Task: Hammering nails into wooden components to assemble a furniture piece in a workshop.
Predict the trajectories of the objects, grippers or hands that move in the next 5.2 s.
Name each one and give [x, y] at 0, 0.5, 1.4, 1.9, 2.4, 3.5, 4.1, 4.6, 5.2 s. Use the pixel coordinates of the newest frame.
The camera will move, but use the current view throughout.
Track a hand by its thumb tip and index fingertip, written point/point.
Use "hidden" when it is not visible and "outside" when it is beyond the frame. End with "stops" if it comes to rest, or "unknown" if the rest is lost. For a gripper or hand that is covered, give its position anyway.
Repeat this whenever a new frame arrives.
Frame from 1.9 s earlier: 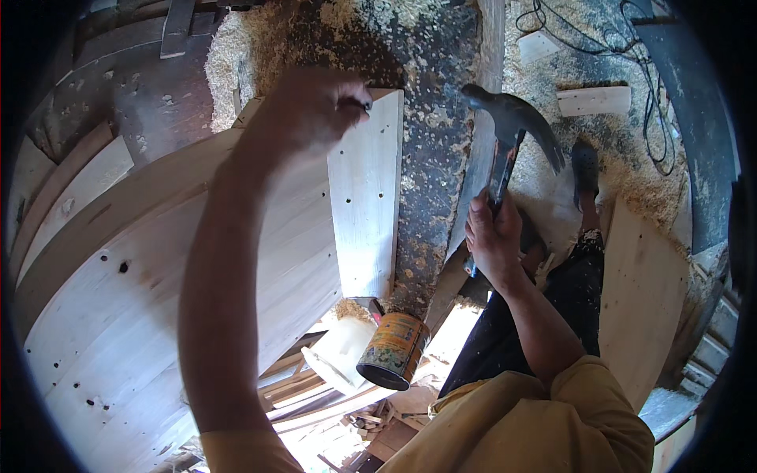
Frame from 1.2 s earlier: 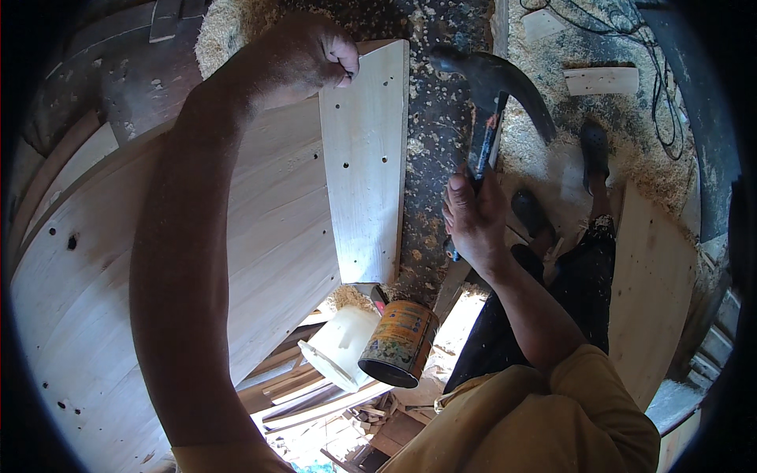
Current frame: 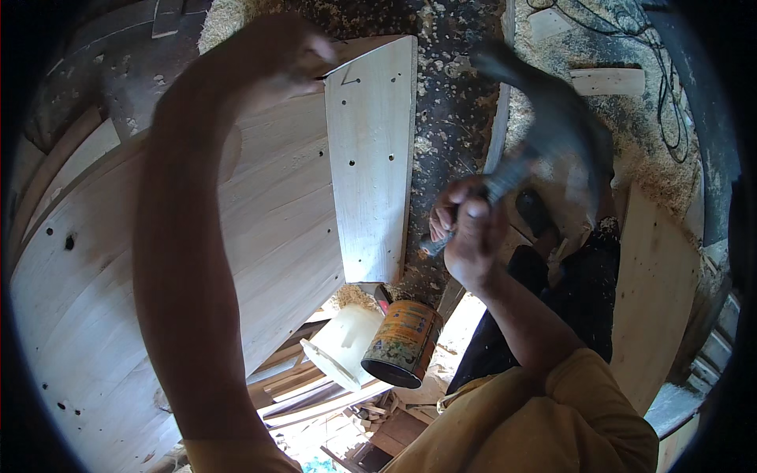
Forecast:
claw hammer: [511, 175] [411, 124] [508, 175] [452, 153] [466, 111] [433, 25] [543, 61] outside outside
left hand: [313, 90]/[309, 75] [289, 100]/[261, 94] [296, 97]/[272, 85] [293, 102]/[271, 89] [320, 85]/[302, 82] [424, 185]/[394, 148] [433, 224]/[398, 259] [496, 326]/[477, 325] [432, 307]/[431, 300]
right hand: [448, 200]/[435, 205] [410, 182]/[413, 194] [411, 186]/[416, 193] [400, 183]/[409, 184] [470, 154]/[472, 131] [459, 33]/[422, 10] [566, 95]/[577, 90] outside outside

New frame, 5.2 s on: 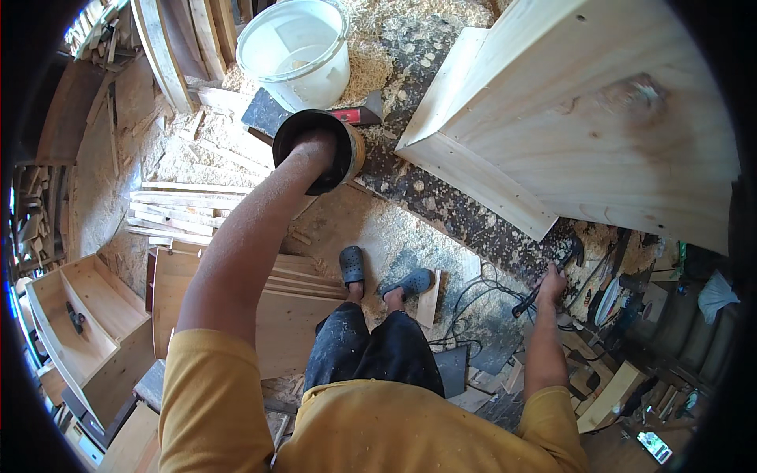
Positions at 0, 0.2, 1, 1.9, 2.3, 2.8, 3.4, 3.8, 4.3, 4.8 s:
claw hammer: [552, 276] [551, 272] [554, 271] [552, 272] [553, 267] [568, 272] [564, 279] [555, 292] [527, 265] [519, 250]
orange tin can: [321, 150] [317, 155] [335, 140] [348, 135] [332, 128] stops
small nail: hidden hidden hidden hidden [436, 202] [471, 192] [489, 185] [493, 181] stops
left hand: [325, 156]/[325, 150] [325, 163]/[326, 157] [363, 158]/[363, 150] [324, 138]/[329, 130] [432, 206]/[431, 198] [470, 194]/[463, 189] [489, 182]/[484, 171] stops
right hand: [552, 261]/[551, 263] [552, 262]/[551, 265] [552, 264]/[551, 270] [550, 259]/[548, 265] [552, 261]/[549, 266] [562, 272]/[562, 269] [565, 279]/[563, 273] [544, 297]/[564, 291] [523, 275]/[534, 267] [515, 260]/[524, 252]

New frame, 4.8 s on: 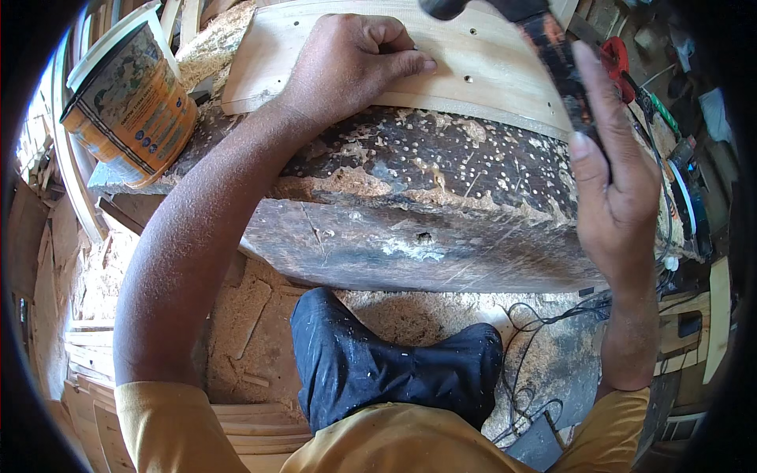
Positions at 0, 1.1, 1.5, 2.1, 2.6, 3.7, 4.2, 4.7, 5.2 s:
claw hammer: [568, 83] [624, 58] [579, 59] [620, 35] [483, 77] [618, 190] [622, 197] [650, 225] [627, 194]
orange tin can: [131, 110] [131, 110] [131, 110] [131, 110] [131, 110] [131, 110] [113, 237] [253, 334] [266, 350]
left hand: [424, 66]/[401, 59] [413, 63]/[401, 55] [413, 63]/[396, 57] [360, 76]/[343, 63] [359, 79]/[341, 67] [207, 186]/[135, 145] [143, 337]/[136, 340] [264, 357]/[263, 355] [282, 327]/[280, 321]
right hand: [582, 135]/[578, 59] [631, 131]/[644, 47] [573, 127]/[583, 48] [614, 132]/[627, 62] [546, 142]/[532, 70] [618, 137]/[607, 127] [620, 142]/[609, 131] [647, 170]/[636, 153] [606, 138]/[596, 140]

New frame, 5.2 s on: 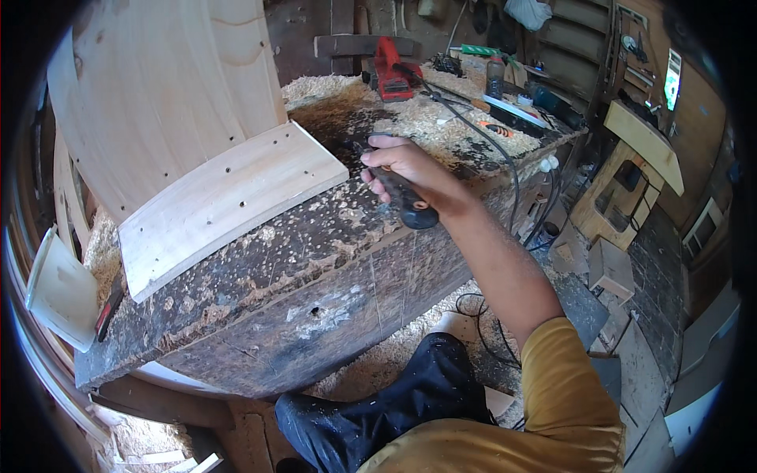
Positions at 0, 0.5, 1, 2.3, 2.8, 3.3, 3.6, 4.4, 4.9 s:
claw hammer: [390, 183] [363, 205] [363, 205] [429, 152] [325, 61] [289, 82] [265, 116] [320, 67] [388, 53]
orange tin can: [292, 467] outside outside outside stops
metal punch with disc head: hidden hidden hidden [125, 223] [142, 208] [140, 204] [131, 215] [130, 216] [188, 179]
left hand: [292, 443]/[287, 440] [329, 468]/[322, 466] outside [140, 233]/[145, 234] [154, 237]/[153, 239] [155, 234]/[154, 237] [148, 236]/[150, 238] [155, 222]/[162, 223] [201, 198]/[204, 200]
right hand: [365, 152]/[364, 157] [463, 104]/[465, 104] [502, 73]/[500, 79] [386, 151]/[380, 144] [268, 84]/[261, 19] [215, 109]/[181, 70] [149, 165]/[121, 116] [187, 78]/[187, 49] [301, 40]/[337, 76]

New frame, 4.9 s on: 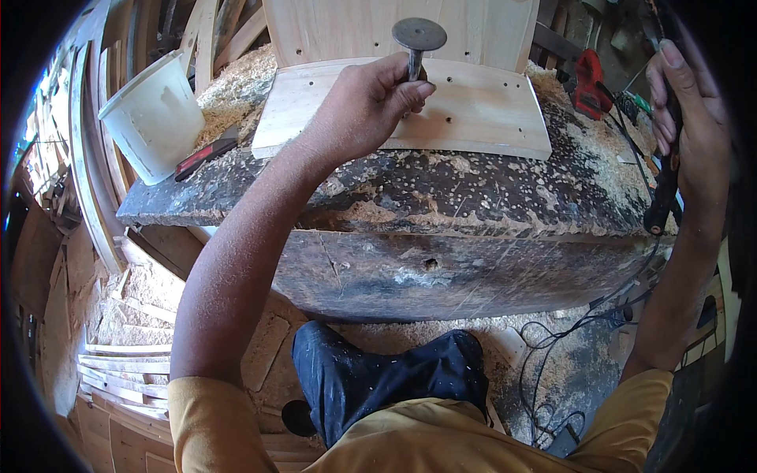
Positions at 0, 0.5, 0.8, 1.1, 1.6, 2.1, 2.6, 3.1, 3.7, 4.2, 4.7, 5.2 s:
claw hammer: [671, 101] [705, 141] [653, 62] [576, 27] [700, 130] hidden [708, 205] [684, 146] [725, 247] [724, 221] [676, 251] [676, 247]
metal punch with disc head: [415, 61] [429, 55] [402, 67] [416, 73] [420, 73] [473, 53] [537, 87] [538, 94] [543, 86] [547, 99] [424, 77] [518, 57]
left hand: [423, 88]/[416, 92] [433, 87]/[423, 92] [408, 93]/[396, 101] [416, 97]/[402, 101] [416, 101]/[407, 103] [483, 86]/[480, 87] [537, 111]/[524, 112] [535, 117]/[523, 121] [546, 118]/[539, 115] [549, 122]/[540, 119] [455, 103]/[461, 101] [529, 78]/[518, 73]
right hand: [650, 48]/[647, 91] [594, 49]/[591, 35] [586, 25]/outside [598, 9]/outside outside/[601, 3] unknown

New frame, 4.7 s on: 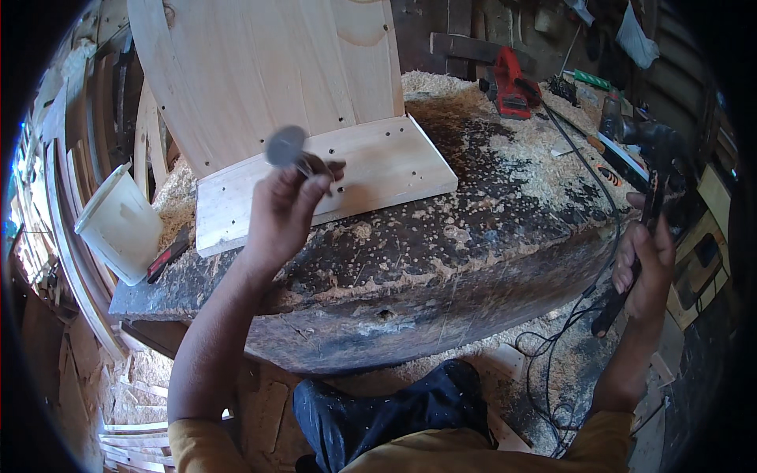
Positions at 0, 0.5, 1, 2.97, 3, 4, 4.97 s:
claw hammer: [648, 219] [645, 213] [656, 208] [628, 185] [628, 185] [649, 215] [627, 218]
metal punch with disc head: [300, 163] [397, 99] [436, 108] [434, 103] [434, 103] [436, 112] [530, 138]
left hand: [333, 178]/[342, 172] [412, 117]/[404, 115] [435, 129]/[426, 118] [419, 127]/[404, 120] [420, 127]/[404, 120] [416, 129]/[406, 121] [492, 178]/[489, 167]
right hand: [642, 219]/[632, 191] [638, 222]/[628, 194] [647, 214]/[629, 176] [610, 191]/[599, 191] [611, 191]/[599, 191] [667, 208]/[643, 192] [587, 216]/[582, 143]

